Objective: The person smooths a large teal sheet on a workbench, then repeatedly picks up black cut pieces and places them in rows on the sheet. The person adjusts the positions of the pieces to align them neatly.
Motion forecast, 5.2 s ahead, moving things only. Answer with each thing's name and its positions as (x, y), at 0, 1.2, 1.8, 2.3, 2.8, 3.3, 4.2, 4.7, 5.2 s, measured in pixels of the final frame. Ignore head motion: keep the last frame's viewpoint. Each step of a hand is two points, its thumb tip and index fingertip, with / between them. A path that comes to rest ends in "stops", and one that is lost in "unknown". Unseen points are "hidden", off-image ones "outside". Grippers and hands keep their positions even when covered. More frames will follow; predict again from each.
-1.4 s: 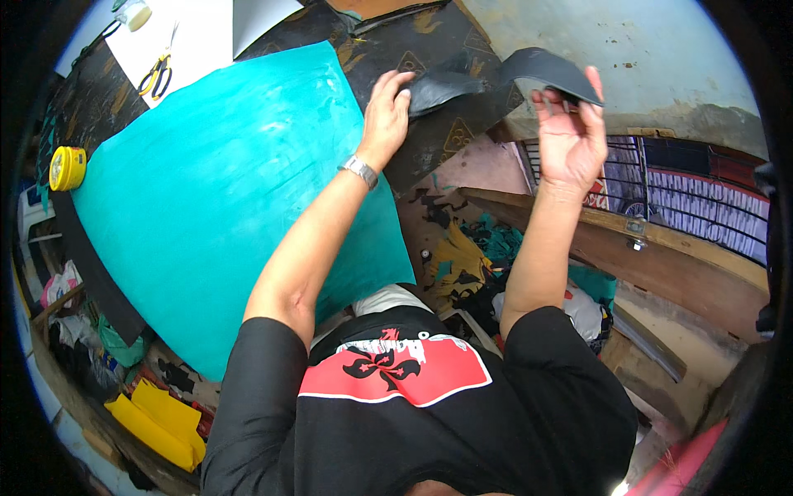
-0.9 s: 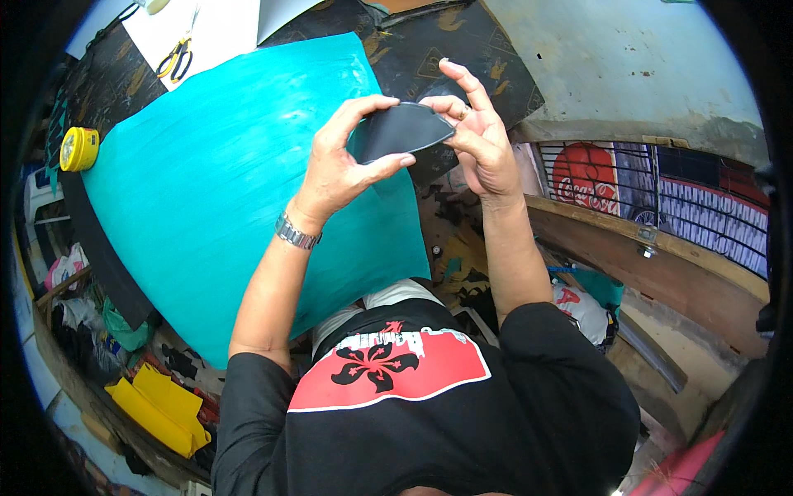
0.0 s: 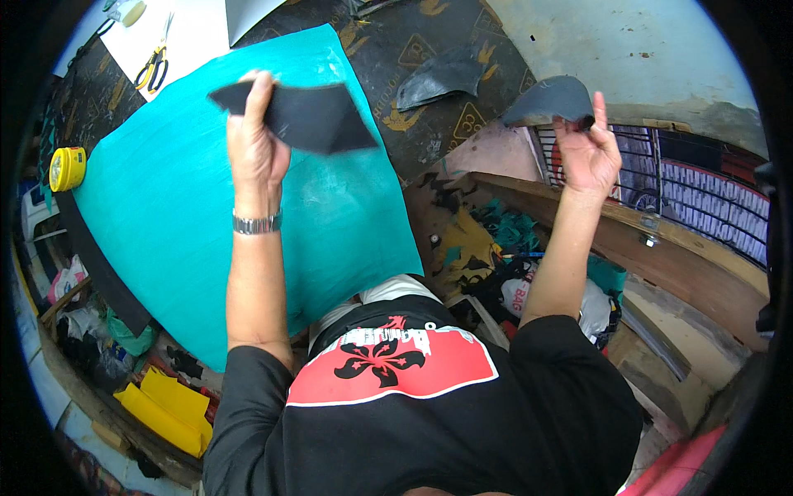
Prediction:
black pointed cut piece: (304, 117) (298, 170) (275, 96) (267, 60) stops
black pointed cut piece: (549, 100) (421, 47) (421, 47) (421, 47) (421, 47) (421, 47) (421, 47) (437, 55) (511, 39)
left hand: (264, 77)/(267, 74) (295, 167)/(294, 167) (283, 86)/(274, 83) (238, 67)/(216, 58) (241, 65)/(211, 59) (242, 65)/(223, 49) (257, 81)/(257, 61) (416, 85)/(419, 66) (454, 95)/(446, 86)
right hand: (594, 128)/(594, 91) (418, 65)/(416, 35) (317, 59)/(318, 27) (327, 36)/(331, 10) (326, 35)/(334, 11) (324, 38)/(334, 6) (274, 86)/(299, 36) (445, 38)/outside (514, 44)/(520, 9)

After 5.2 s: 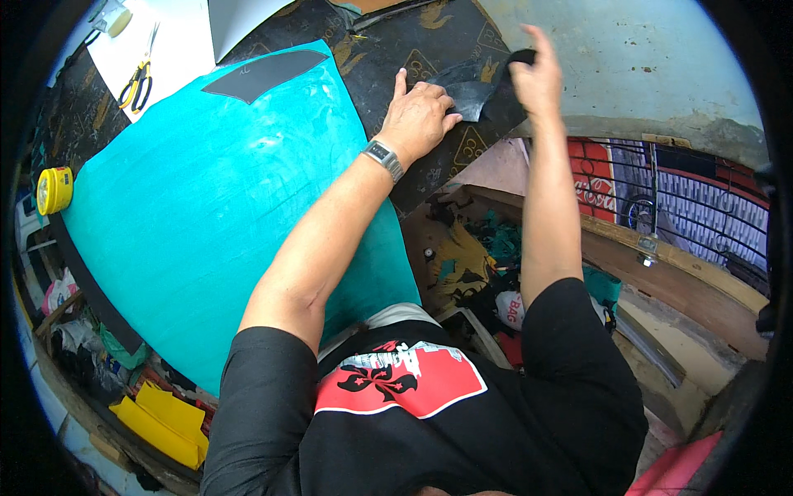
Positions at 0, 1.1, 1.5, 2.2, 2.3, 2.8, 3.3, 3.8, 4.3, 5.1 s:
black pointed cut piece: (519, 61) (268, 119) (274, 115) (252, 137) (233, 130) (270, 111) (279, 109) (280, 109) (271, 109) (273, 112)
left hand: (456, 118)/(446, 107) (240, 133)/(232, 123) (248, 128)/(237, 117) (264, 136)/(277, 132) (263, 131)/(271, 122) (247, 115)/(245, 123) (253, 121)/(243, 139) (252, 122)/(242, 141) (237, 119)/(240, 125) (244, 122)/(241, 137)
right hand: (519, 64)/(528, 27) (327, 93)/(353, 48) (334, 90)/(363, 48) (267, 86)/outside (293, 88)/(348, 14) (334, 105)/(354, 64) (338, 101)/(360, 66) stops

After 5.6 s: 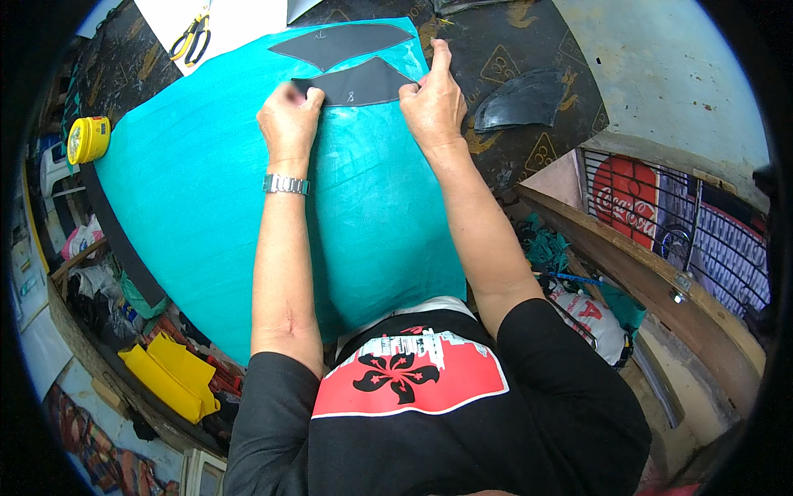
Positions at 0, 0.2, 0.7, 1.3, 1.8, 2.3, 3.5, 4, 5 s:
black pointed cut piece: hidden hidden hidden hidden (535, 111) (508, 112) (403, 161) (368, 175) (364, 130)
left hand: (315, 91)/(301, 106) (316, 90)/(303, 105) (316, 86)/(301, 105) (309, 84)/(304, 102) (340, 109)/(323, 80) (498, 164)/(505, 145) (383, 135)/(379, 121) (378, 160)/(370, 144) (321, 122)/(312, 129)
right hand: (420, 86)/(441, 42) (455, 82)/(487, 40) (299, 122)/(313, 62) (345, 114)/(370, 58) (429, 111)/(478, 59) (514, 118)/(524, 81) (451, 118)/(485, 55) (419, 146)/(454, 74) (432, 116)/(451, 83)

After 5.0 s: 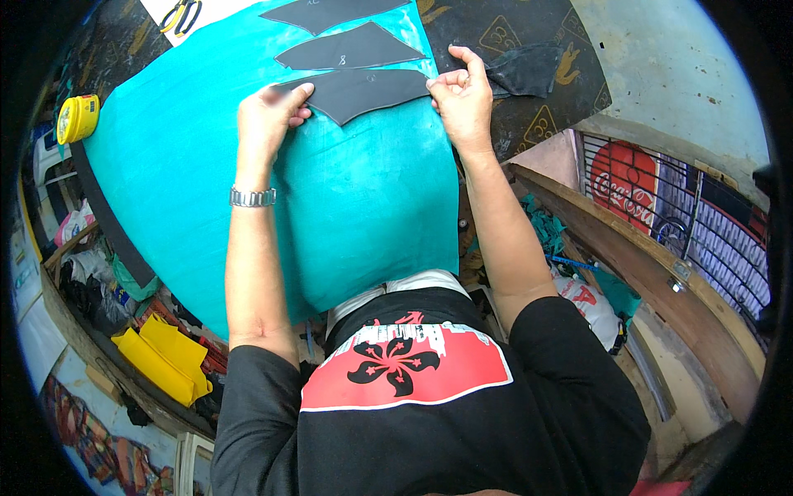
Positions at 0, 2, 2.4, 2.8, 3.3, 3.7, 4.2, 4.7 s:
black pointed cut piece: hidden hidden hidden hidden (515, 74) (503, 63) (643, 85) (701, 131)
left hand: (310, 87)/(302, 95) (321, 90)/(306, 103) (299, 87)/(279, 93) (393, 137)/(384, 89) (443, 127)/(441, 78) (501, 87)/(500, 37) (493, 78)/(513, 50) (502, 87)/(528, 75)
right hand: (428, 83)/(449, 50) (328, 148)/(339, 85) (380, 129)/(411, 74) (483, 77)/(534, 44) (524, 94)/(553, 65) (519, 72)/(510, 32) (656, 97)/(696, 111) (702, 150)/(738, 173)

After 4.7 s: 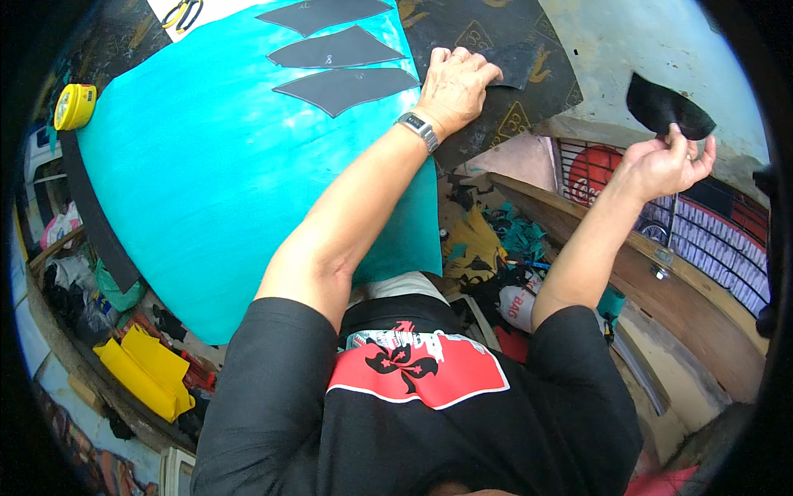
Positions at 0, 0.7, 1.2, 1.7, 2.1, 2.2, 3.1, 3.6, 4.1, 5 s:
black pointed cut piece: (667, 108) (348, 135) (356, 137) (359, 135) (359, 135) (358, 135) (355, 132) (336, 140) stops
black pointed cut piece: hidden (491, 68) (491, 68) (491, 68) (491, 68) (491, 68) (491, 68) (491, 68) (477, 69) (390, 192)
left hand: (475, 85)/(499, 72) (360, 124)/(361, 103) (320, 137)/(302, 119) (323, 135)/(299, 111) (325, 136)/(302, 112) (324, 135)/(302, 111) (321, 133)/(294, 108) (279, 135)/(246, 111) (470, 123)/(479, 101) (355, 220)/(359, 190)
right hand: (669, 125)/(708, 142) (407, 149)/(461, 95) (399, 141)/(419, 106) (397, 137)/(422, 102) (418, 146)/(450, 109) (419, 145)/(449, 109) (334, 180)/(342, 121) (389, 127)/(416, 78) (492, 79)/(492, 40) (416, 176)/(439, 134)

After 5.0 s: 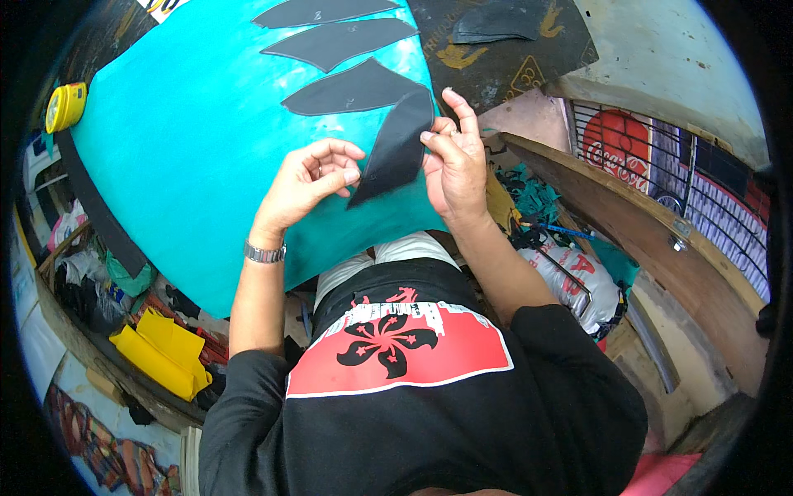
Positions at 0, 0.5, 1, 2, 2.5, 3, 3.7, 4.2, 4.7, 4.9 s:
black pointed cut piece: (396, 149) (289, 113) (203, 27) (209, 12) (212, 11) (216, 10) (207, 12) (200, 16) stops
left hand: (361, 179)/(364, 147) (307, 123)/(300, 102) (202, 31)/(195, 30) (201, 17)/(195, 20) (203, 17)/(196, 22) (194, 21)/(185, 28) (245, 16)/outside (238, 10)/outside outside (452, 48)/(453, 34)
right hand: (424, 130)/(447, 87) (349, 126)/(359, 61) (256, 22)/outside outside outside outside outside (223, 53)/(235, 2) (468, 22)/outside (476, 30)/outside

